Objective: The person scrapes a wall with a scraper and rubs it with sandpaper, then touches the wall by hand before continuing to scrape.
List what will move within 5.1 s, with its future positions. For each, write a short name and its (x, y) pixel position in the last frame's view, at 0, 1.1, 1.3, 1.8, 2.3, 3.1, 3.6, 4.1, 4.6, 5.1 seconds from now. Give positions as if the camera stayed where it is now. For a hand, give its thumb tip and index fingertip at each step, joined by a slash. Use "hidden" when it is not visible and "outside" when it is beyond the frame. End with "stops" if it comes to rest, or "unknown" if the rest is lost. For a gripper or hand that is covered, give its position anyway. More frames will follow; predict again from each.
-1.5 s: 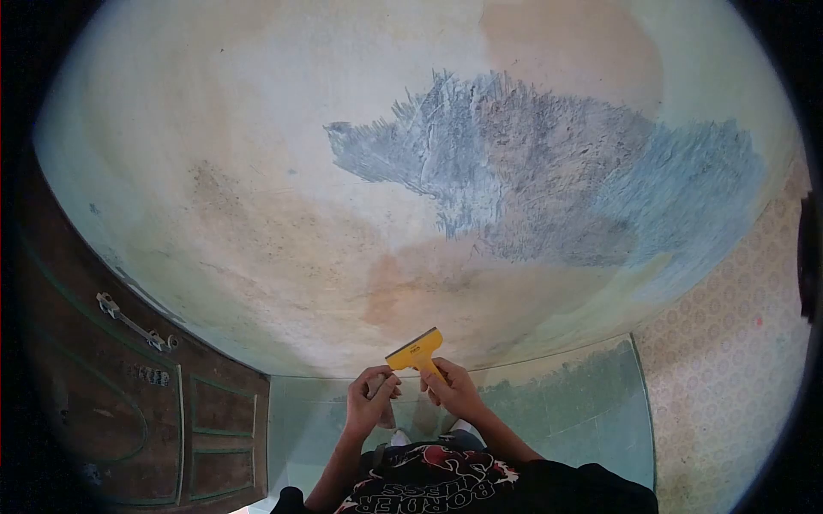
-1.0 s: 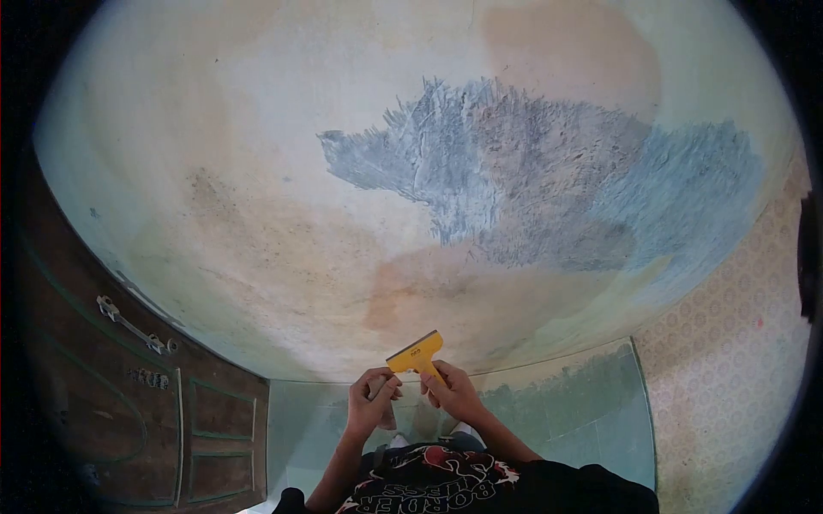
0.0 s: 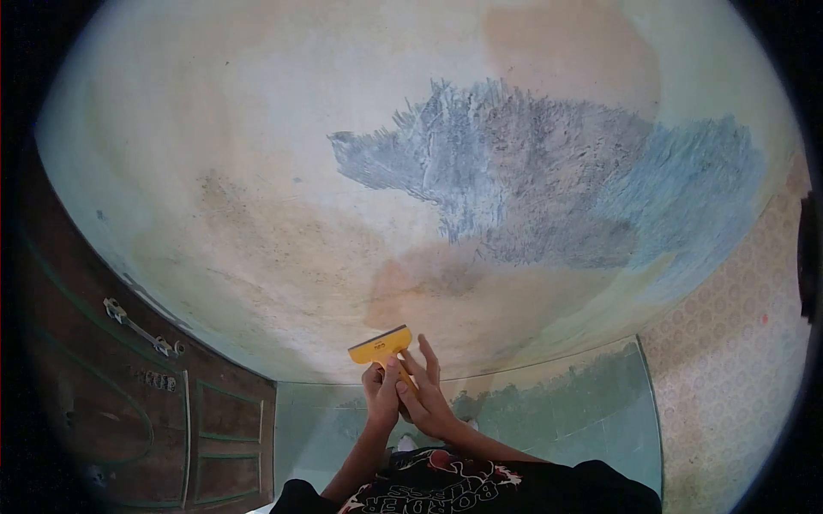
yellow scraper: (385, 351) (365, 391) (369, 381) (377, 312) (400, 171) (396, 161) stops
folded sandpaper: hidden (419, 388) (415, 385) (418, 376) (451, 291) (443, 293) (444, 296) (439, 299) (435, 274) (454, 272)
left hand: (390, 358)/(402, 357) (364, 393)/(380, 408) (363, 381)/(383, 397) (385, 315)/(393, 335) (394, 159)/(414, 199) (386, 151)/(413, 189) stops
right hand: (397, 387)/(406, 352) (416, 404)/(424, 396) (408, 399)/(410, 392) (405, 390)/(404, 377) (436, 314)/(434, 303) (431, 316)/(426, 306) (432, 318)/(430, 311) (430, 320)/(428, 312) (421, 298)/(413, 282) (410, 296)/(425, 259)

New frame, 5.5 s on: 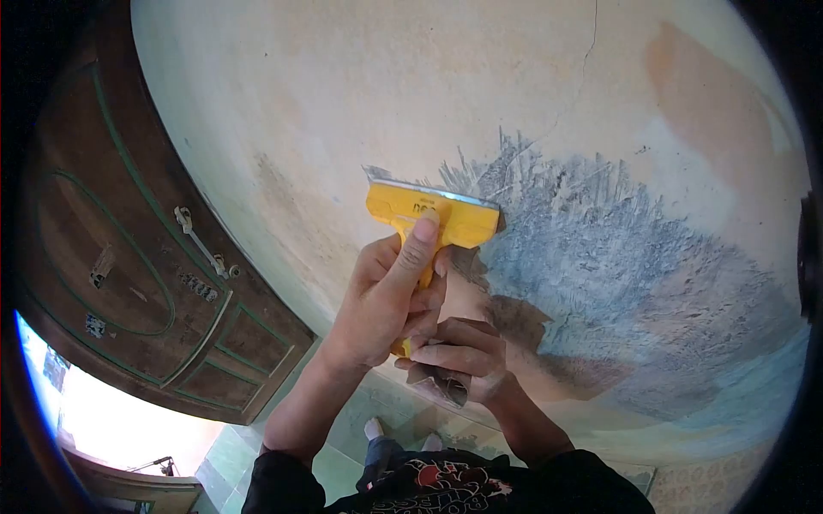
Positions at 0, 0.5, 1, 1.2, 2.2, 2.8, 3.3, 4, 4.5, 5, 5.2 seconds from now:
folded sandpaper: (441, 385) (436, 396) (435, 400) (422, 397) (428, 399) (421, 394) (420, 397) (419, 399) (416, 398) (417, 403) (415, 407)
left hand: (418, 214)/(439, 271) (408, 215)/(435, 271) (407, 206)/(433, 266) (406, 208)/(430, 267) (410, 205)/(429, 263) (413, 206)/(429, 266) (413, 209)/(430, 266) (404, 206)/(424, 263) (407, 206)/(422, 265) (411, 209)/(430, 266) (412, 207)/(431, 267)
right hand: (402, 373)/(412, 352) (400, 390)/(402, 362) (390, 397)/(391, 361) (382, 395)/(385, 358) (382, 372)/(392, 350) (378, 366)/(386, 348) (378, 364)/(385, 349) (374, 365)/(385, 351) stops

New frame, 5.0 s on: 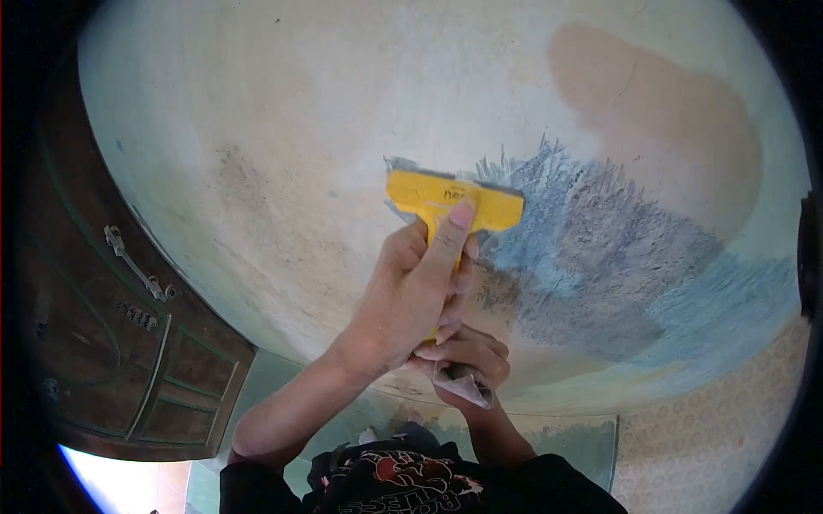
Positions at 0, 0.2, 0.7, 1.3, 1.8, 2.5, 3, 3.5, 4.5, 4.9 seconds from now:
yellow scraper: (451, 213) (452, 205) (454, 206) (454, 211) (453, 209) (450, 204) (449, 195) (452, 202) stops

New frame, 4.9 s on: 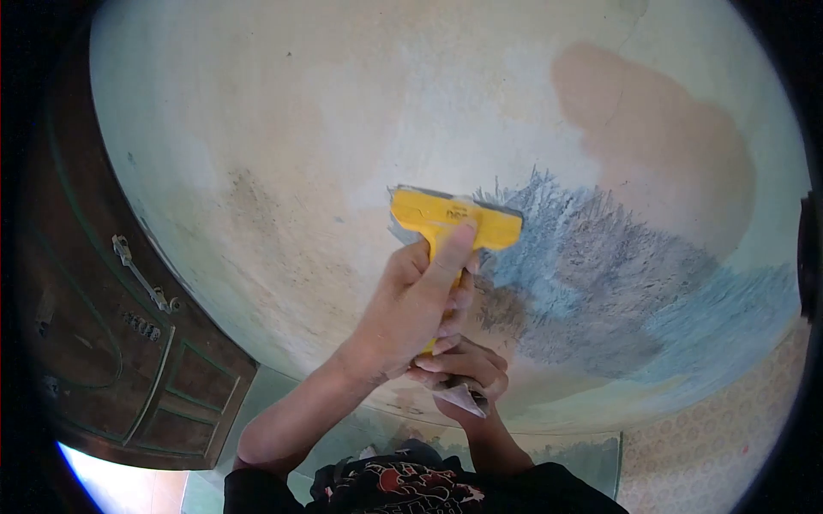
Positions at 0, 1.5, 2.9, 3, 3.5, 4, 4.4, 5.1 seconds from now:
yellow scraper: (453, 231) (436, 242) (442, 239) (445, 235) (447, 237) stops
left hand: (464, 220)/(469, 268) (442, 232)/(450, 280) (454, 230)/(458, 279) unknown

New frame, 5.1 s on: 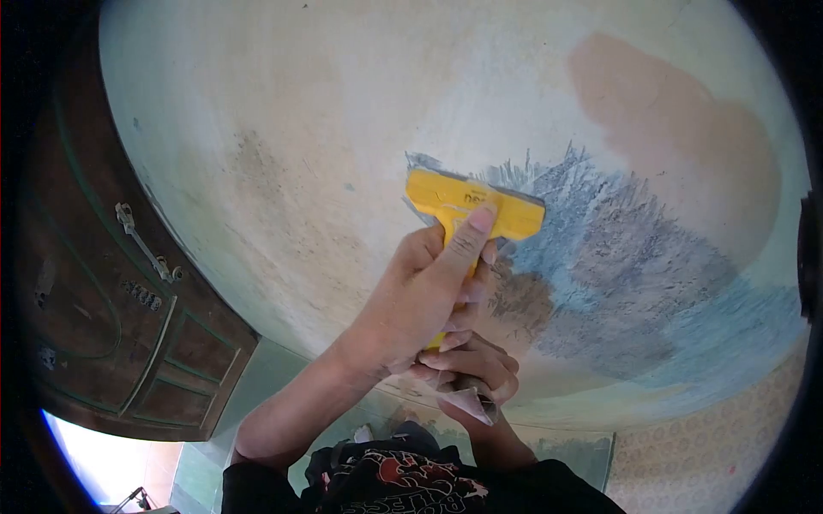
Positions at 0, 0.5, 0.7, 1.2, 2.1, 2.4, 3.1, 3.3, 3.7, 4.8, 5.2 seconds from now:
yellow scraper: (469, 217) (471, 213) (471, 209) (475, 207) (488, 216) (488, 211) (491, 219) (496, 221) (499, 221) (506, 226) (510, 230)
folded sandpaper: (469, 401) (466, 395) (464, 395) (468, 396) (480, 396) (486, 391) (480, 397) (484, 398) (489, 398) (485, 400) (495, 404)
left hand: (483, 204)/(487, 260) (486, 201)/(490, 258) (488, 203)/(490, 259) (491, 204)/(493, 262) (505, 205)/(503, 261) (509, 206)/(506, 262) (512, 217)/(507, 269) (516, 213)/(512, 268) (522, 221)/(515, 274) (532, 226)/(521, 278) (530, 226)/(519, 281)
right hand: (408, 370)/(430, 352) (407, 366)/(428, 346) (410, 368)/(429, 348) (411, 364)/(436, 346) (418, 367)/(441, 349) (421, 370)/(446, 348) (420, 371)/(446, 349) (426, 371)/(452, 353) (425, 371)/(450, 357) (425, 375)/(454, 356) (429, 364)/(457, 362)

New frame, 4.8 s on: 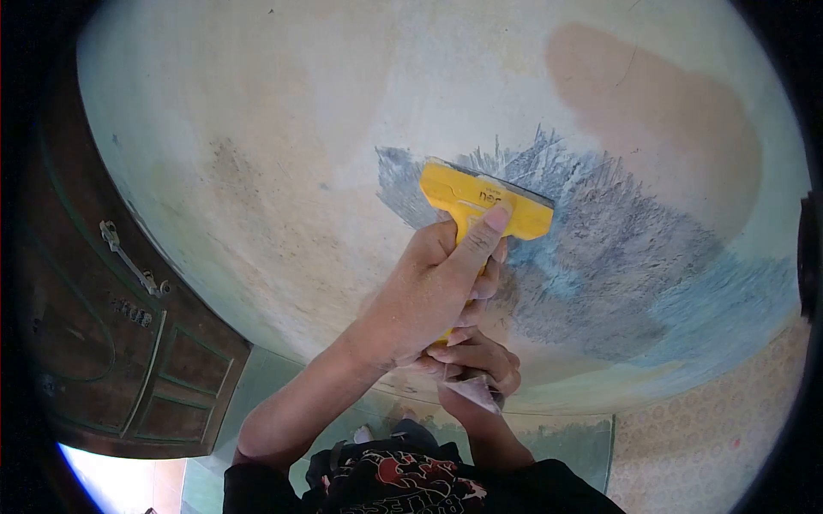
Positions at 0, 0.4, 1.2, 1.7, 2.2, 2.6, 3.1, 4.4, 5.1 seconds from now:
yellow scraper: (481, 213) (485, 218) (492, 215) (498, 213) (501, 209) (505, 217) (502, 213) (494, 209) (492, 206)
folded sandpaper: (475, 389) (485, 393) (487, 393) (492, 391) (490, 389) (492, 390) (496, 394) (491, 383) (481, 390)
left hand: (505, 211)/(499, 265) (504, 211)/(497, 267) (511, 209)/(508, 264) (523, 212)/(517, 266) (526, 211)/(517, 263) (528, 208)/(522, 265) (522, 202)/(518, 260) (512, 201)/(509, 258) (510, 201)/(507, 261)
right hand: (413, 369)/(439, 347) (415, 357)/(443, 353) (422, 367)/(448, 350) (431, 360)/(453, 351) (433, 355)/(457, 348) (429, 358)/(454, 347) (428, 361)/(458, 350) (426, 356)/(451, 350) (421, 358)/(446, 348)

